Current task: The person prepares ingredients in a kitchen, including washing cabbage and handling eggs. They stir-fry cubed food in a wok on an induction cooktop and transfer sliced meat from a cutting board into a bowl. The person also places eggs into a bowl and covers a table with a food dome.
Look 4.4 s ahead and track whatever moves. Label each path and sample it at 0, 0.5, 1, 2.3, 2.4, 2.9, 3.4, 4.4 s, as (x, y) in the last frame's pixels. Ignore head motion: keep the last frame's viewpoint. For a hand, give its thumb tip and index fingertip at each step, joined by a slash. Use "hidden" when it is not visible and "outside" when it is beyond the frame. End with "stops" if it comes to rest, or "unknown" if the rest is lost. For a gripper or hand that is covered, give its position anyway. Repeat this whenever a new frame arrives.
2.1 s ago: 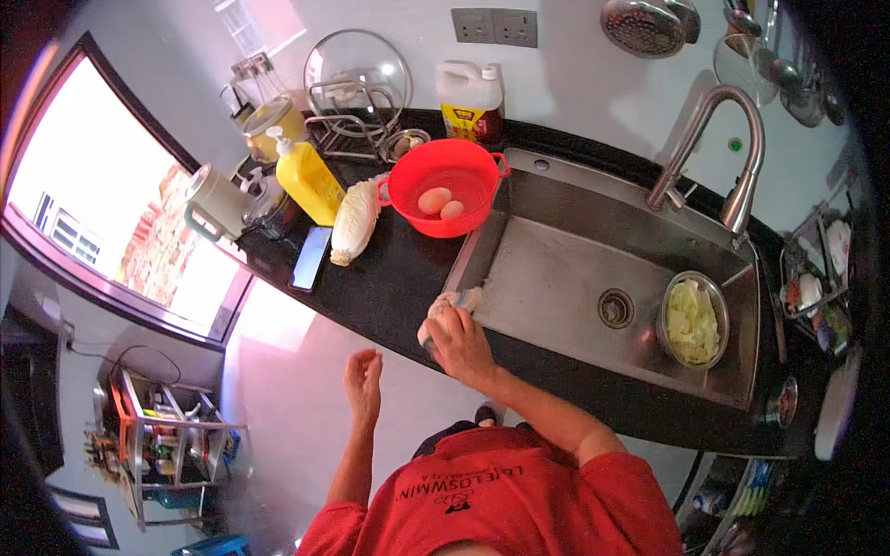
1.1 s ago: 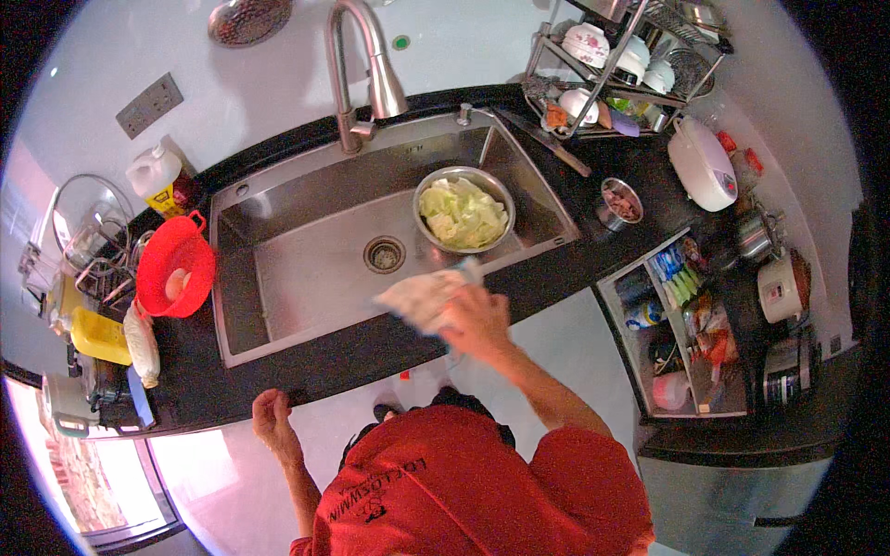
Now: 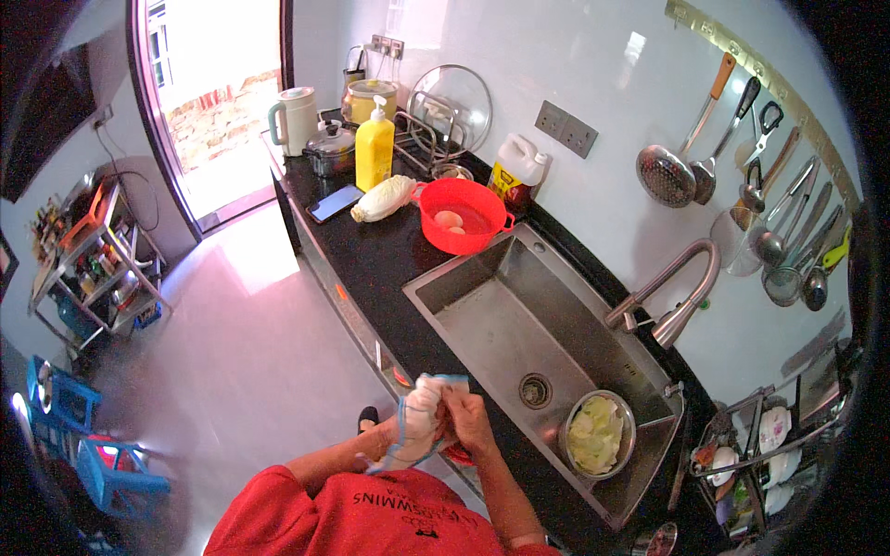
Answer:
beige cloth with blue trim: (416, 421) (402, 295) (386, 263) stops
napa cabbage head: (385, 197) (385, 197) (396, 196) (360, 269) (371, 292) (364, 438) (305, 497) (329, 472)
left hand: (449, 392)/(461, 397) (405, 274)/(399, 262) (388, 225)/(380, 189) (341, 279)/(351, 264) (343, 304)/(349, 284) (332, 456)/(357, 424) (287, 522)/(296, 489) (318, 502)/(311, 470)
right hand: (445, 393)/(439, 411) (426, 339)/(439, 310) (473, 346)/(492, 329) (467, 432)/(480, 421) (466, 461)/(478, 452) outside (296, 531)/(312, 507) (329, 491)/(332, 480)

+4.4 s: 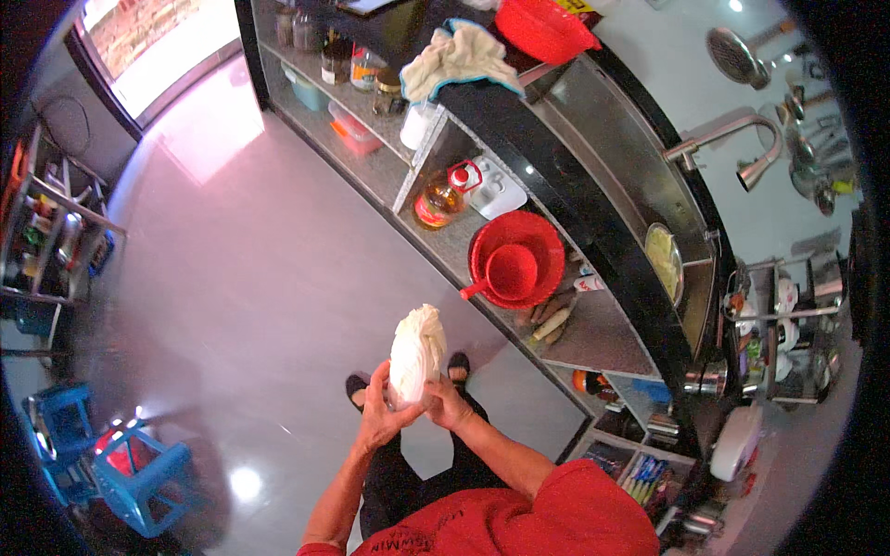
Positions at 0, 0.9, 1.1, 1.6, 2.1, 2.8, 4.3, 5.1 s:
beige cloth with blue trim: (456, 61) (456, 61) (456, 61) (456, 61) (456, 61) (456, 61) (494, 143) (654, 343)
napa cabbage head: (416, 356) (515, 249) (506, 242) (494, 260) (496, 259) (496, 259) hidden hidden
red plastic water scoop: (509, 272) (509, 272) (509, 272) (509, 272) (509, 276) (532, 280) hidden hidden
left hand: (425, 404)/(394, 363) (433, 373)/(425, 368) (424, 367)/(417, 362) (418, 368)/(415, 369) (410, 373)/(408, 373) (321, 350)/(323, 374) (462, 112)/(463, 92) (634, 249)/(632, 239)
right hand: (427, 383)/(414, 366) (515, 240)/(512, 246) (499, 230)/(502, 238) (498, 256)/(521, 249) (497, 286)/(503, 282) (466, 370)/(467, 359) (491, 125)/(501, 114) (656, 344)/(660, 340)

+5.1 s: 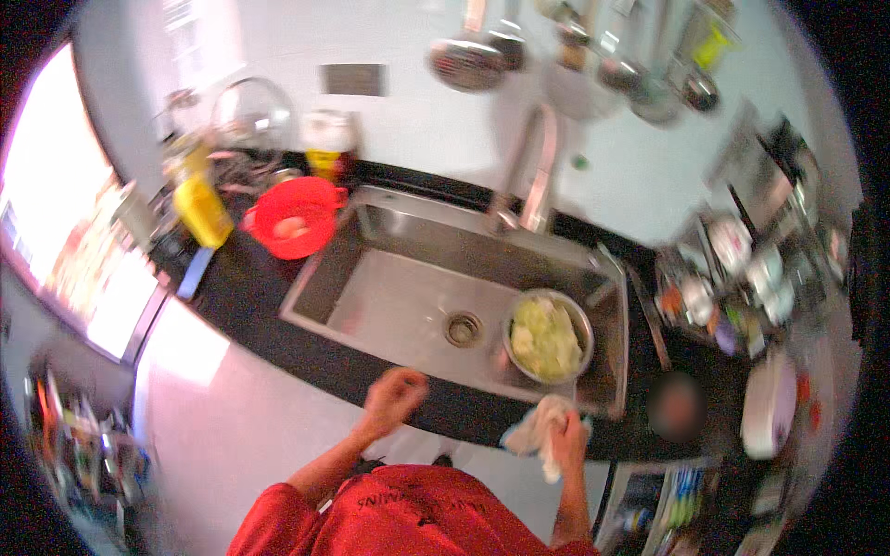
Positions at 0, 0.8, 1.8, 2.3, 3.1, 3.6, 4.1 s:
beige cloth with blue trim: (542, 430) (407, 337) (468, 314) (507, 314) (578, 125) (547, 147) (547, 147)
left hand: (422, 390)/(420, 380) (395, 315)/(392, 303) (477, 315)/(483, 304) (446, 305)/(448, 302) (585, 75)/(576, 58) (523, 89)/(534, 73) (325, 263)/(329, 269)
right hand: (555, 423)/(561, 416) (436, 339)/(436, 316) (472, 319)/(487, 269) (563, 284)/(558, 270) (624, 150)/(619, 149) (609, 295)/(612, 296) (576, 380)/(571, 382)

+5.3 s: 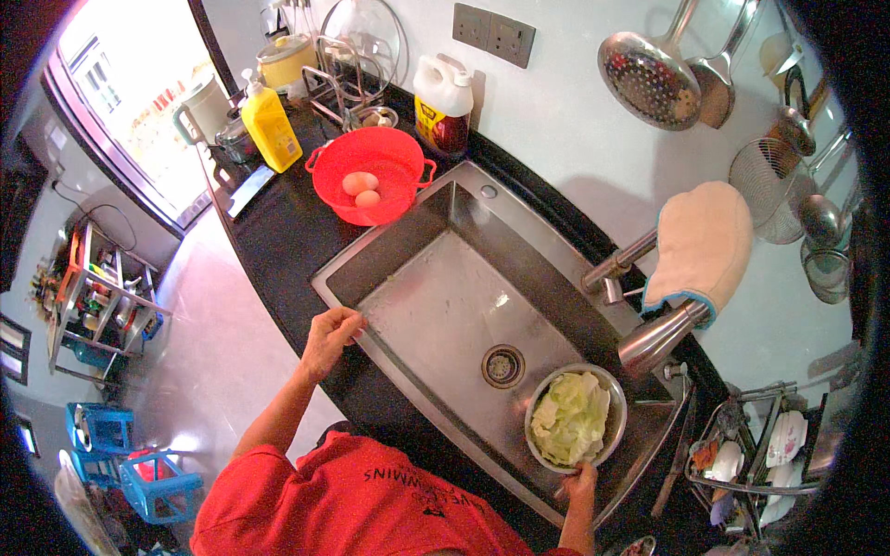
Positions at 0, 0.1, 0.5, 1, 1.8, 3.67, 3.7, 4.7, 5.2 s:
steel bowl of cabbage leaves: (574, 418) (568, 415) (519, 361) (492, 332) (449, 311) (431, 289) stops
larger brown egg: (359, 182) (359, 182) (359, 182) (359, 182) (367, 192) (383, 340) (382, 346) (427, 483) (449, 536)
smaller brown egg: (367, 199) (367, 199) (367, 199) (367, 199) (374, 209) (371, 324) (369, 329) (340, 404) (428, 533)
left hand: (358, 317)/(363, 324) (356, 317)/(361, 325) (339, 314)/(346, 321) (324, 211)/(325, 222) (366, 223)/(384, 194) (365, 328)/(394, 336) (365, 333)/(392, 342) (344, 402)/(391, 396) (437, 542)/(468, 530)
right hand: (580, 463)/(576, 455) (576, 460)/(575, 449) (544, 409)/(542, 396) (518, 384)/(518, 371) (478, 359)/(483, 347) (373, 352)/(385, 307) (364, 359)/(373, 313) (337, 423)/(343, 370) (431, 544)/(477, 531)

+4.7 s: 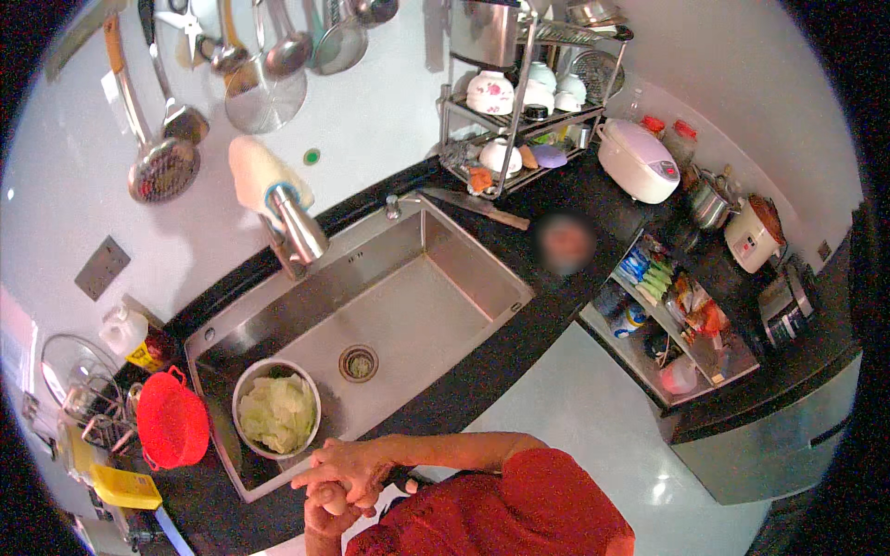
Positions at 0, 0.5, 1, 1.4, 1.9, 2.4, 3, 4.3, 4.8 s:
larger brown egg: (416, 440) (484, 423) (552, 389) (574, 416) (652, 482) (696, 548) hidden (770, 521) (749, 533)
smaller brown egg: (334, 502) (477, 441) (548, 396) (562, 418) (647, 476) (706, 536) hidden (771, 519) (751, 535)
left hand: (325, 496)/(333, 459) (475, 434)/(474, 406) (545, 393)/(550, 360) (564, 407)/(573, 389) (657, 470)/(661, 462) (720, 533)/(707, 545) unknown
right hand: (347, 507)/(295, 489) (495, 439)/(474, 398) (553, 409)/(554, 363) (578, 435)/(591, 396) (650, 499)/(669, 473) (697, 552)/(714, 543) unknown

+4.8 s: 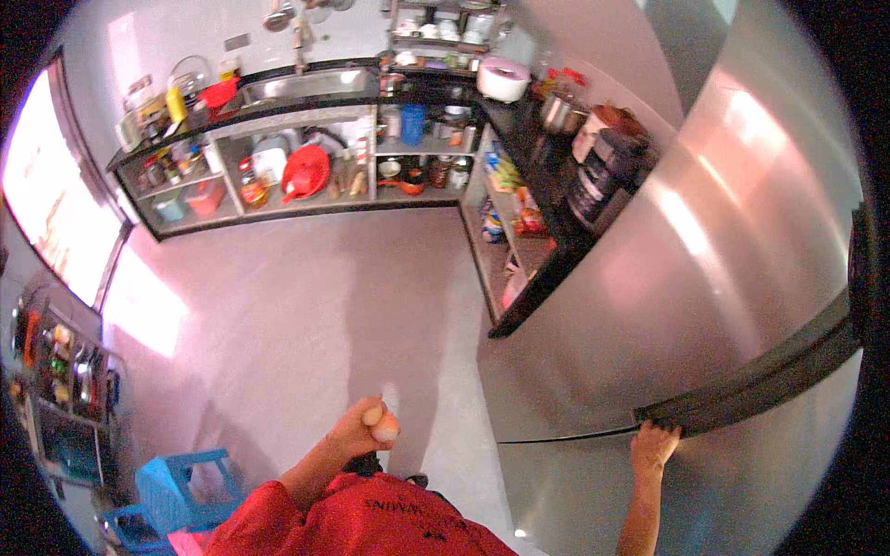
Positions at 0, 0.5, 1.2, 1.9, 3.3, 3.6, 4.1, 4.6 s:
larger brown egg: (385, 427) (342, 422) (342, 373) (367, 297) (328, 181) (362, 145) (367, 109) (367, 84)
smaller brown egg: (373, 413) (328, 409) (332, 364) (357, 291) (318, 178) (351, 142) (357, 107) (358, 82)
left hand: (379, 405)/(388, 412) (333, 398)/(342, 408) (350, 388)/(347, 361) (359, 279)/(367, 286) (312, 174)/(319, 178) (346, 140)/(353, 142) (354, 103)/(361, 106) (355, 79)/(361, 81)
right hand: (639, 435)/(648, 429) (648, 444)/(657, 438) (646, 454)/(654, 454) (642, 455)/(658, 453) (393, 106)/(387, 112) (422, 80)/(419, 80) (420, 77)/(418, 75) (419, 80)/(422, 73)

